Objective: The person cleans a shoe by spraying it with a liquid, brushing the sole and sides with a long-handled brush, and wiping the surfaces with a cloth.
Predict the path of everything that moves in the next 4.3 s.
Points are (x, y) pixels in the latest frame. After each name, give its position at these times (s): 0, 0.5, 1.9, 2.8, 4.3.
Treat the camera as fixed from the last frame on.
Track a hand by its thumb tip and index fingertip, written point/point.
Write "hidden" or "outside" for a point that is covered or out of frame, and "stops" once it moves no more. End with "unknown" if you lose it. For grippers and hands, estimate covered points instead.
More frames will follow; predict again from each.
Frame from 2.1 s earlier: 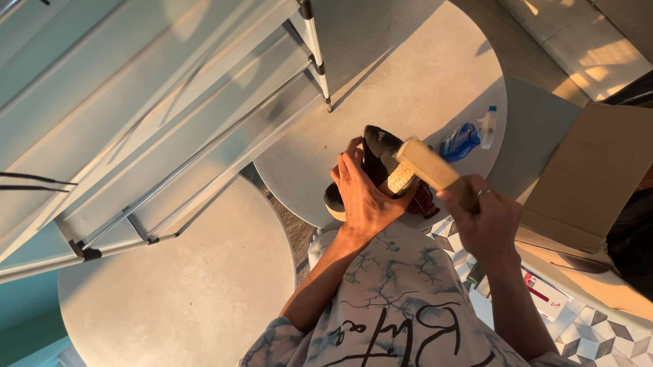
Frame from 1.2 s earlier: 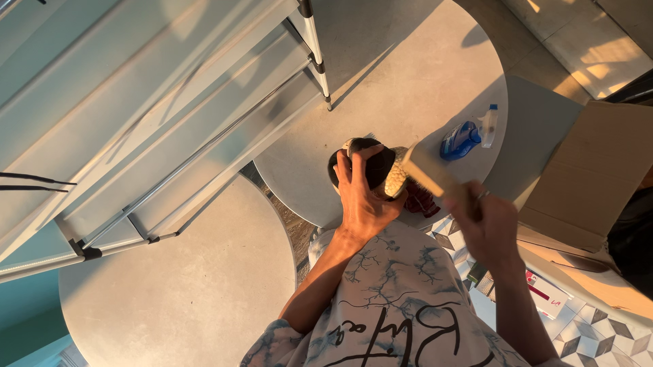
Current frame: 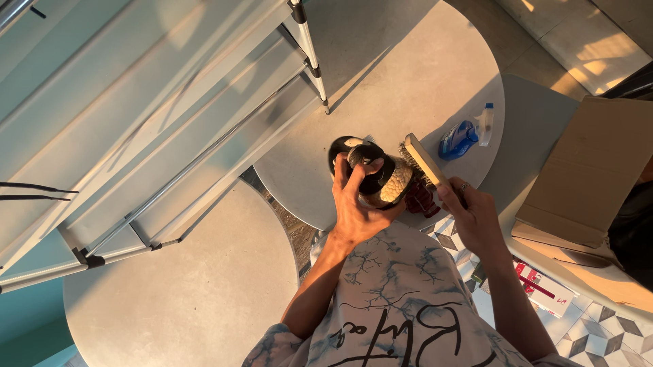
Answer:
black sneaker with white stripes: (371, 171) (374, 172) (413, 167) (402, 139) (396, 140)
long-handled wooden brush: (432, 170) (433, 174) (420, 169) (420, 194) (442, 167)
left hand: (401, 199)/(380, 162) (397, 213)/(383, 172) (395, 227)/(380, 167) (396, 199)/(360, 165) (395, 203)/(357, 173)
right hand: (442, 185)/(438, 193) (445, 188)/(442, 202) (420, 194)/(421, 152) (430, 207)/(437, 201) (448, 184)/(458, 175)

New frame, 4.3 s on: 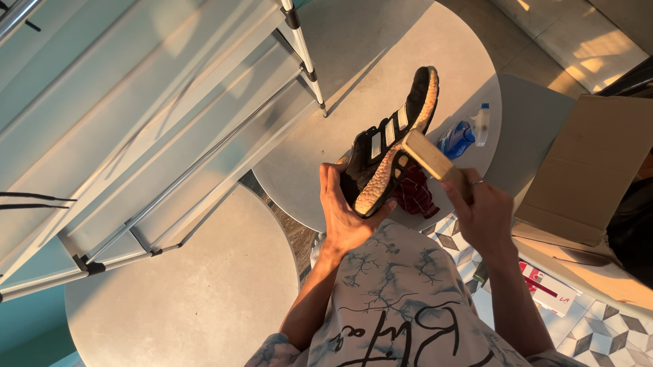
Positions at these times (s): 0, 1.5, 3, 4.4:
black sneaker with white stripes: (392, 141) (394, 149) (421, 169) (373, 182)
long-handled wooden brush: (439, 166) (440, 165) (510, 116) (428, 172)
left hand: (392, 203)/(354, 174) (389, 207)/(354, 175) (392, 232)/(361, 173) (392, 193)/(384, 157)
right hand: (444, 183)/(455, 173) (446, 181)/(458, 173) (481, 142)/(488, 137) (438, 192)/(455, 178)

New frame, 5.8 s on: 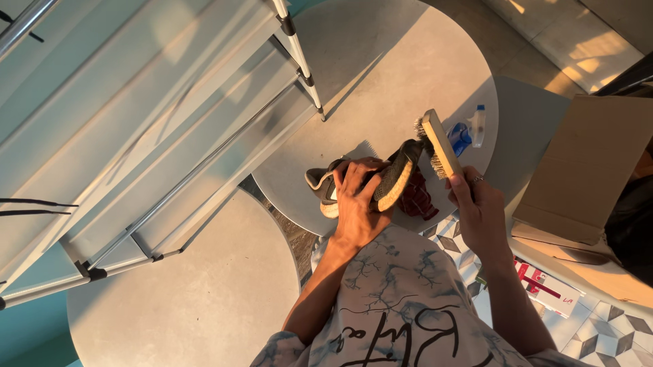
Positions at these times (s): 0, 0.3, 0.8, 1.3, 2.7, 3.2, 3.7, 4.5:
black sneaker with white stripes: (371, 181) (369, 181) (367, 181) (360, 165) (375, 175) (382, 179) (373, 174) (392, 157)
long-handled wooden brush: (444, 153) (441, 154) (446, 159) (432, 177) (447, 159) (456, 138) (465, 140) (512, 141)
left hand: (390, 207)/(388, 173) (391, 200)/(388, 171) (384, 207)/(387, 174) (379, 205)/(382, 193) (367, 208)/(341, 202) (365, 205)/(336, 201) (320, 201)/(318, 196) (388, 202)/(379, 127)
right hand: (455, 174)/(448, 192) (454, 174)/(445, 193) (464, 178)/(447, 199) (452, 186)/(449, 202) (452, 174)/(456, 184) (473, 155)/(463, 168) (448, 174)/(446, 152) (427, 184)/(464, 160)

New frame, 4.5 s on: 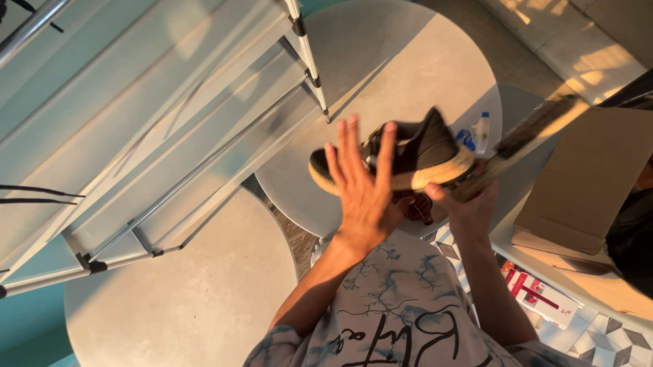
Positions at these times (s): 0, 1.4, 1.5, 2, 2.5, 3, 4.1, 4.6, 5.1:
black sneaker with white stripes: (398, 160) (363, 174) (365, 173) (378, 170) (385, 176) (387, 172) (403, 168) (404, 177) (398, 176)
long-handled wooden brush: (518, 148) (451, 168) (452, 179) (458, 175) (448, 178) (435, 192) (431, 195) (452, 174) (448, 170)
left hand: (392, 205)/(387, 129) (389, 198)/(386, 152) (385, 200)/(387, 154) (379, 199)/(389, 157) (394, 213)/(371, 145) (394, 219)/(379, 158) (383, 190)/(370, 189) (379, 207)/(364, 209) (370, 204)/(355, 210)
right hand: (432, 187)/(469, 166) (455, 190)/(475, 167) (456, 200)/(474, 177) (466, 196)/(476, 180) (460, 200)/(458, 191) (448, 210)/(446, 196) (437, 214)/(441, 195) (454, 191)/(464, 176) (449, 188)/(461, 175)

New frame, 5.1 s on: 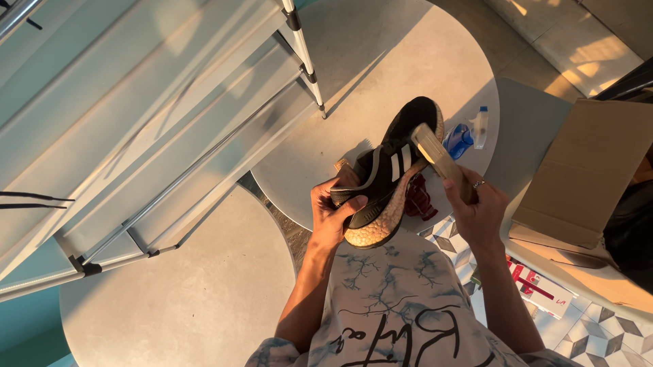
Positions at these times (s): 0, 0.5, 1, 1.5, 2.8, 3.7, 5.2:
black sneaker with white stripes: (393, 171) (397, 171) (399, 172) (403, 168) (401, 159) (398, 158) (376, 171)
long-handled wooden brush: (444, 163) (453, 166) (464, 134) (448, 141) (426, 167) (450, 131) (455, 177)
left hand: (365, 200)/(351, 206) (368, 212)/(351, 216) (375, 220)/(356, 217) (393, 237)/(378, 229) (421, 248)/(418, 235) (422, 232)/(424, 217) (353, 175)/(343, 159)
right hand: (444, 181)/(456, 169) (458, 185)/(465, 174) (467, 152)/(486, 144) (453, 161)/(472, 139) (436, 184)/(449, 158) (457, 151)/(479, 138) (459, 196)/(476, 178)

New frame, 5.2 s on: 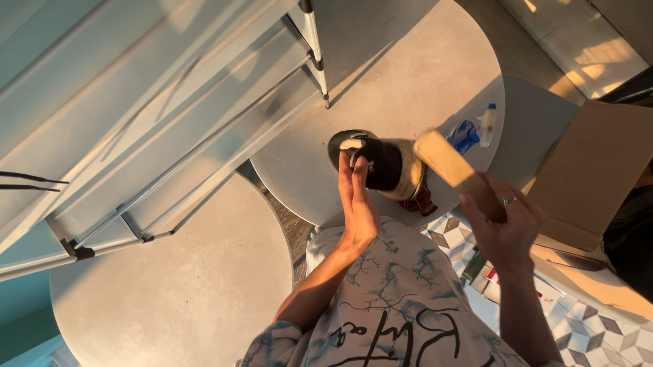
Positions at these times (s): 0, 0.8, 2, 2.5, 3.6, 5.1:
black sneaker with white stripes: (380, 165) (384, 154) (391, 175) (399, 182) (402, 170) (391, 152)
long-handled wooden brush: (460, 175) (430, 197) (458, 148) (453, 154) (436, 137) (425, 179)
left hand: (357, 168)/(346, 151) (364, 181)/(358, 190) (370, 206)/(349, 220) (391, 231)/(364, 235) (427, 246)/(430, 245) (348, 158)/(356, 157)
right hand: (463, 194)/(482, 177) (442, 216)/(444, 190) (465, 170)/(476, 158) (459, 175)/(472, 157) (448, 157)/(462, 134) (432, 200)/(447, 183)

